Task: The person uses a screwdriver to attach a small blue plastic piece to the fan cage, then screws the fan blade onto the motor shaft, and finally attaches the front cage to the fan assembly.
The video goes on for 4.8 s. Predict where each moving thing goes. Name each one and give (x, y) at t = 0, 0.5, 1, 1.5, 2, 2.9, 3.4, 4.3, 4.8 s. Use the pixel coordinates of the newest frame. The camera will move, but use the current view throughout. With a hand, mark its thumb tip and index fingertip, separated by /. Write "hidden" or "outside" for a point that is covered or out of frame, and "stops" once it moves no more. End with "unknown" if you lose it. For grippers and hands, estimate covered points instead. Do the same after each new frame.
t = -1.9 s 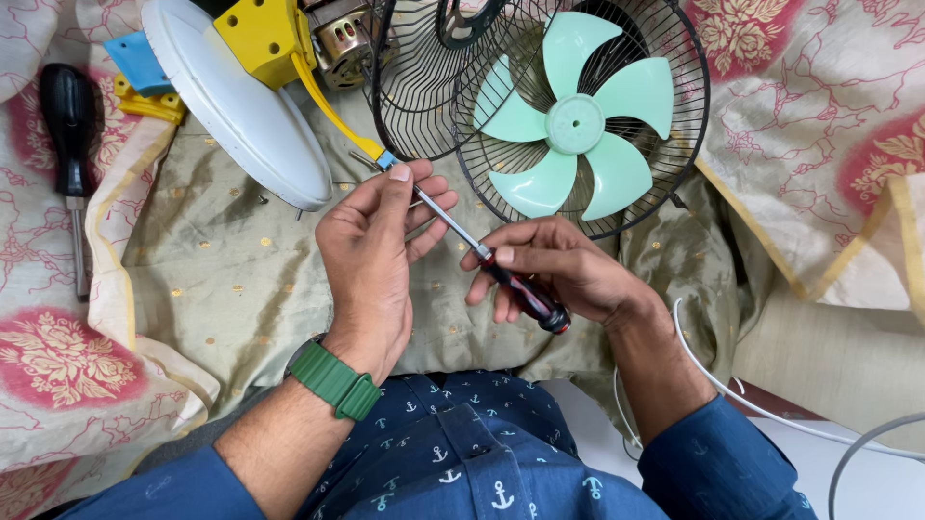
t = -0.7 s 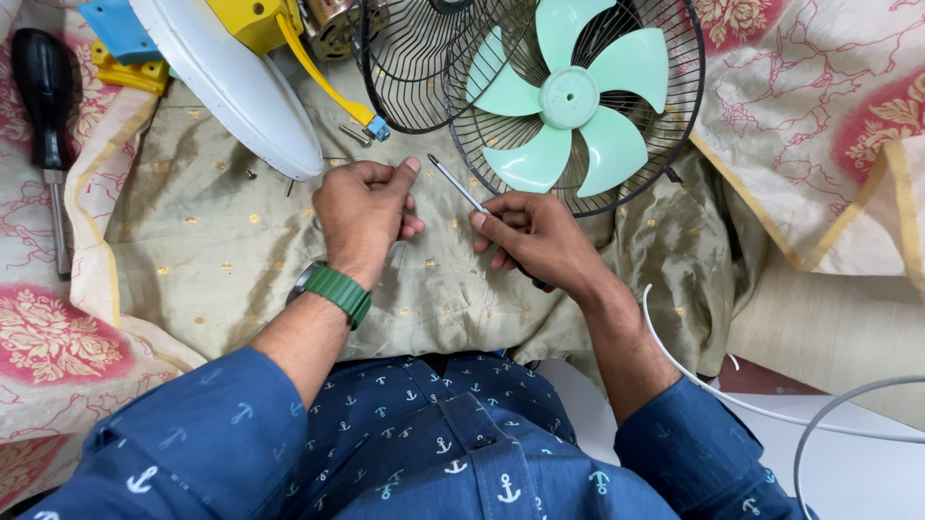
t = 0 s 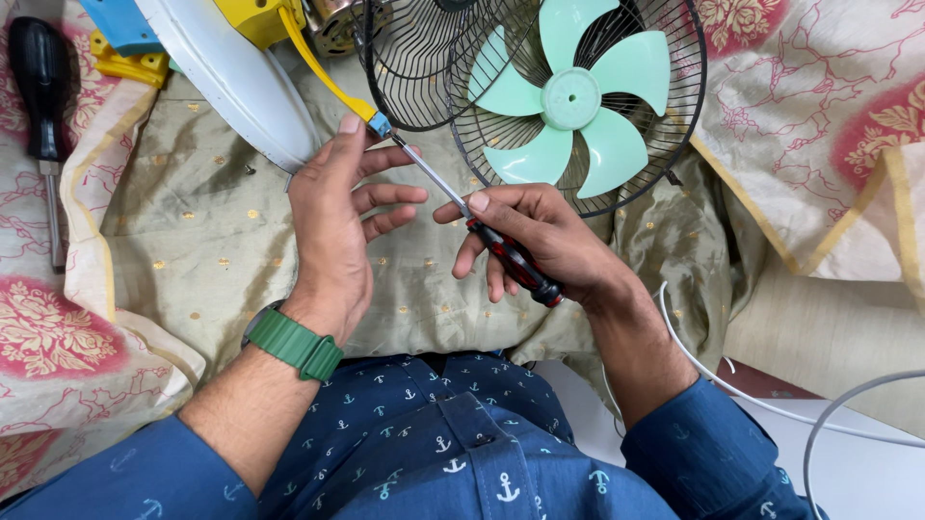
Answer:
red and black screwdriver: (484, 231) (486, 227) (486, 225) (479, 212) (481, 220) (473, 195) (475, 215) (465, 207) (474, 207)
left hand: (349, 124)/(387, 140) (358, 111)/(395, 132) (362, 106)/(399, 138) (360, 106)/(390, 134) (358, 107)/(393, 135) (355, 103)/(385, 133) (328, 83)/(367, 92) (345, 88)/(380, 122) (340, 84)/(378, 123)
right hand: (481, 197)/(442, 218) (480, 194)/(442, 216) (480, 194)/(443, 216) (462, 204)/(449, 200) (493, 189)/(455, 235) (480, 209)/(470, 191) (494, 200)/(463, 236) (468, 212)/(453, 218) (487, 198)/(459, 228)

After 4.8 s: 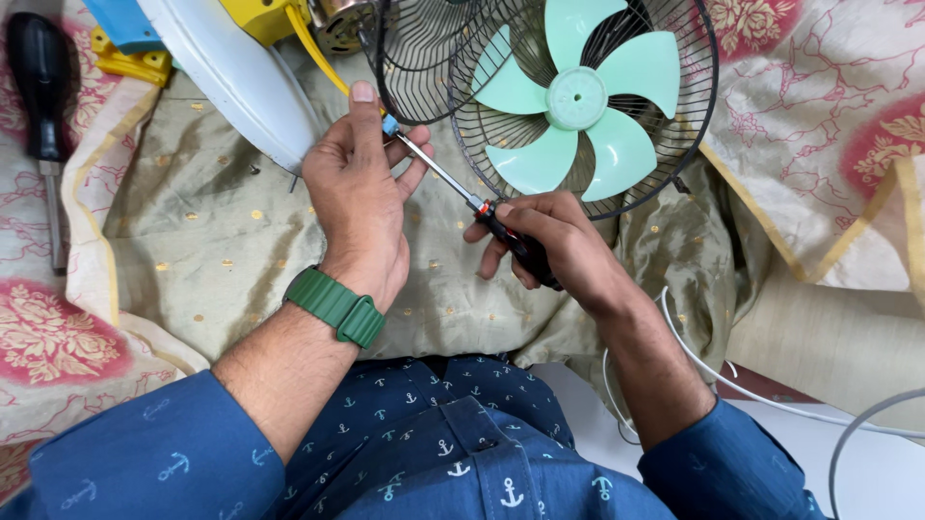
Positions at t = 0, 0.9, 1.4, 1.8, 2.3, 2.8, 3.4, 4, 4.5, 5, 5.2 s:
red and black screwdriver: (487, 214) (491, 207) (502, 219) (497, 214) (498, 218) (489, 226) (485, 219) (479, 212) (470, 226) (471, 225) (477, 217)
small blue plastic clip: (389, 126) (393, 124) (412, 123) (406, 111) (400, 117) (395, 125) (391, 115) (386, 111) (380, 105) (385, 117) (382, 108)
black wire fan cage with open hub: (449, 17) (458, 8) outside outside outside outside outside outside outside outside outside
left hand: (359, 88)/(395, 128) (363, 86)/(400, 129) (394, 99)/(415, 134) (388, 87)/(409, 116) (379, 94)/(405, 122) (376, 107)/(396, 126) (374, 103)/(389, 115) (369, 94)/(388, 119) (365, 87)/(385, 114) (368, 93)/(388, 117) (363, 85)/(387, 111)
right hand: (501, 205)/(471, 235) (489, 231)/(495, 208) (520, 216)/(496, 250) (498, 238)/(499, 230) (497, 240)/(498, 228) (512, 230)/(488, 247) (515, 224)/(487, 236) (494, 241)/(496, 207) (466, 252)/(475, 244) (485, 240)/(476, 228) (490, 238)/(488, 218)

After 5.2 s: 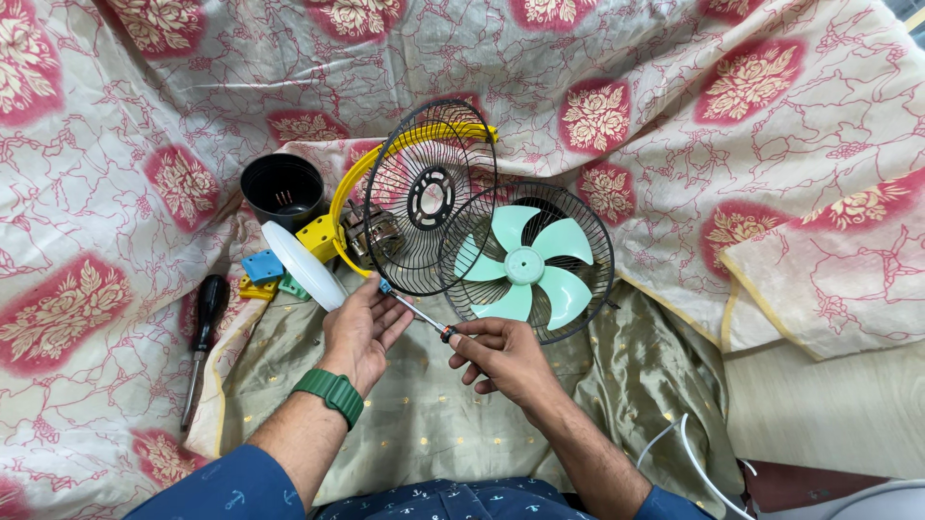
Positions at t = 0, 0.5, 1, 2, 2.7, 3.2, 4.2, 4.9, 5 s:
red and black screwdriver: (445, 332) (445, 338) (449, 340) (442, 340) (445, 339) (453, 343) (469, 361) (464, 329) (465, 329)
small blue plastic clip: (384, 286) (385, 285) (388, 286) (389, 284) (390, 283) (393, 292) (377, 332) (423, 340) (424, 340)
left hand: (373, 276)/(388, 288) (372, 274)/(382, 288) (374, 274)/(386, 288) (381, 276)/(389, 283) (381, 275)/(390, 289) (385, 286)/(394, 299) (395, 327)/(390, 328) (429, 347)/(427, 333) (430, 347)/(428, 332)
right hand: (453, 340)/(455, 335) (454, 336)/(451, 357) (465, 334)/(449, 364) (447, 351)/(453, 339) (446, 356)/(455, 337) (472, 341)/(459, 335) (465, 369)/(473, 376) (432, 340)/(437, 342) (433, 339)/(438, 342)

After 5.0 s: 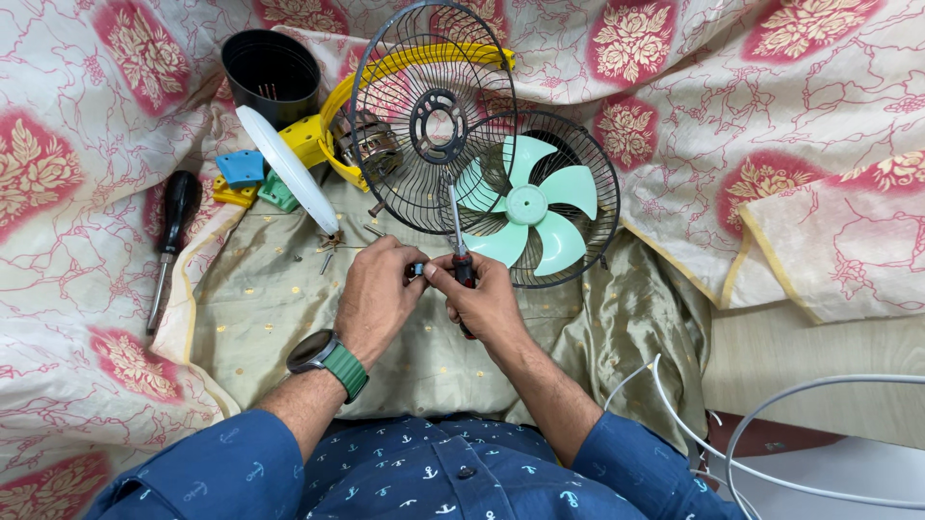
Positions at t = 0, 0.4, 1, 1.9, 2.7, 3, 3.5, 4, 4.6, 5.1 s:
red and black screwdriver: (462, 261) (466, 263) (459, 270) (462, 264) (445, 256) (448, 253) (447, 263) (440, 281) (491, 245) (478, 238)
black wire fan cage with open hub: (437, 123) (437, 123) (437, 123) (437, 123) (437, 123) (437, 123) (437, 123) (437, 123) (436, 124) (414, 120)
left hand: (424, 277)/(422, 261) (426, 273)/(423, 255) (419, 272)/(420, 261) (412, 263)/(407, 281) (384, 255)/(387, 249) (373, 265)/(381, 252) (380, 271)/(377, 246) (383, 267)/(380, 258) (408, 222)/(389, 214) (354, 206)/(348, 211)
right hand: (428, 268)/(432, 272) (437, 262)/(438, 273) (433, 265)/(427, 277) (421, 284)/(428, 268) (424, 278)/(430, 259) (426, 276)/(433, 260) (427, 281)/(430, 271) (423, 296)/(418, 291) (464, 243)/(463, 245) (449, 240)/(451, 234)

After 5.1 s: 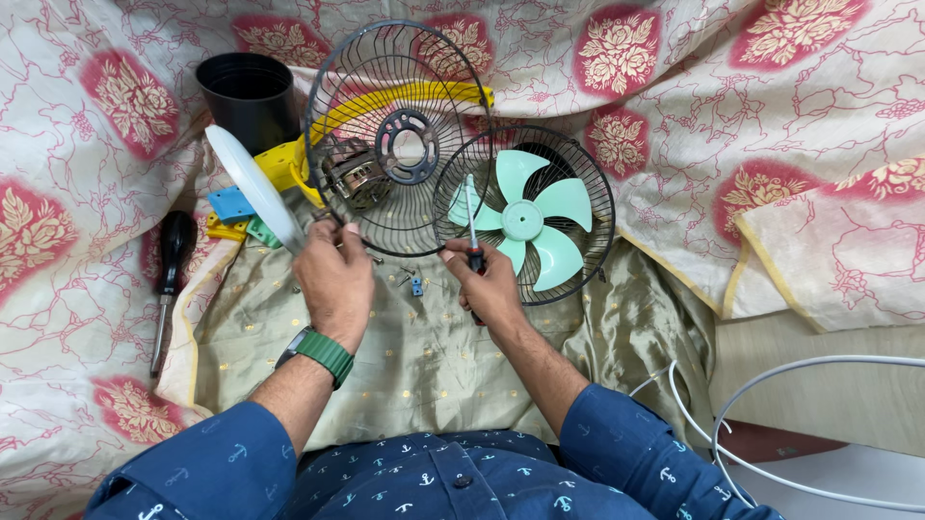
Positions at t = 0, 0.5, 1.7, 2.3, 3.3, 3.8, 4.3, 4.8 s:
red and black screwdriver: (474, 253) (504, 229) (518, 230) (531, 244) (548, 254) (549, 251) (545, 246) (547, 242)
black wire fan cage with open hub: (405, 143) (402, 155) (396, 193) (404, 207) (403, 211) stops
yellow fan stand with white base and motor: (285, 165) (275, 155) (288, 132) (291, 121) (283, 134) (277, 139) (270, 149) (259, 153)
left hand: (351, 228)/(346, 233) (336, 223)/(331, 235) (459, 113)/(453, 92) (469, 124)/(515, 109) (490, 166)/(503, 140) (493, 167)/(503, 143) (493, 168)/(498, 143) (492, 166)/(494, 145)
right hand: (445, 256)/(447, 250) (479, 226)/(478, 222) (512, 208)/(495, 209) (531, 225)/(509, 214) (559, 235)/(523, 225) (558, 234)/(522, 222) (557, 232)/(522, 225) (562, 225)/(520, 252)

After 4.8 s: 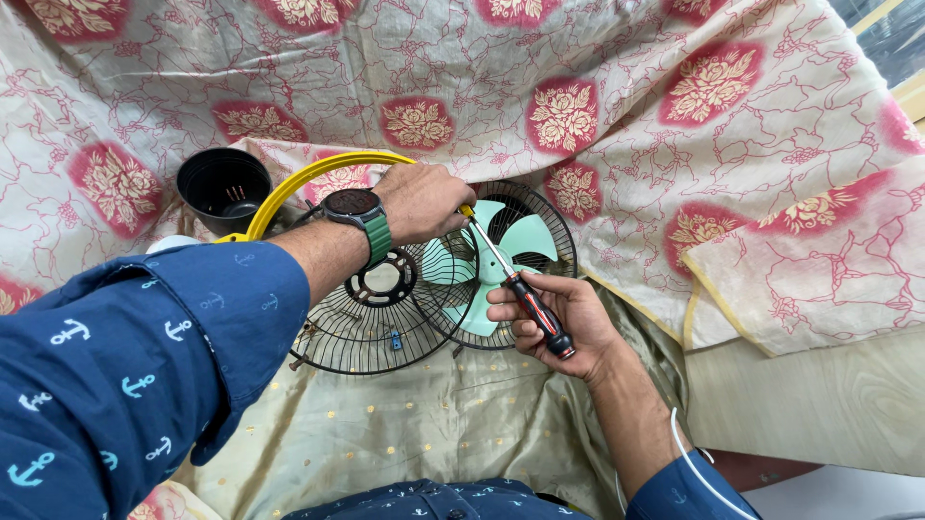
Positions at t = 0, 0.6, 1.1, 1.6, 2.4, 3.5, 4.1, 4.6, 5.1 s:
red and black screwdriver: (520, 287) (520, 288) (521, 287) (521, 284) (519, 286) (521, 282) (517, 270) (519, 272) (527, 261)
yellow fan stand with white base and motor: (257, 228) (255, 232) (253, 229) (245, 239) (248, 236) (248, 231) (242, 236) stops
left hand: (465, 227)/(465, 211) (448, 212)/(466, 207) (447, 207)/(457, 206) (449, 214)/(449, 206) (448, 217)/(456, 206) (446, 218)/(459, 205) (439, 202)/(444, 197) stops
right hand: (531, 271)/(497, 298) (534, 273)/(508, 294) (535, 274)/(506, 294) (535, 273)/(508, 293) (525, 269)/(498, 296) (534, 274)/(511, 301) (519, 268)/(514, 291) (531, 263)/(515, 294) (528, 268)/(529, 270)

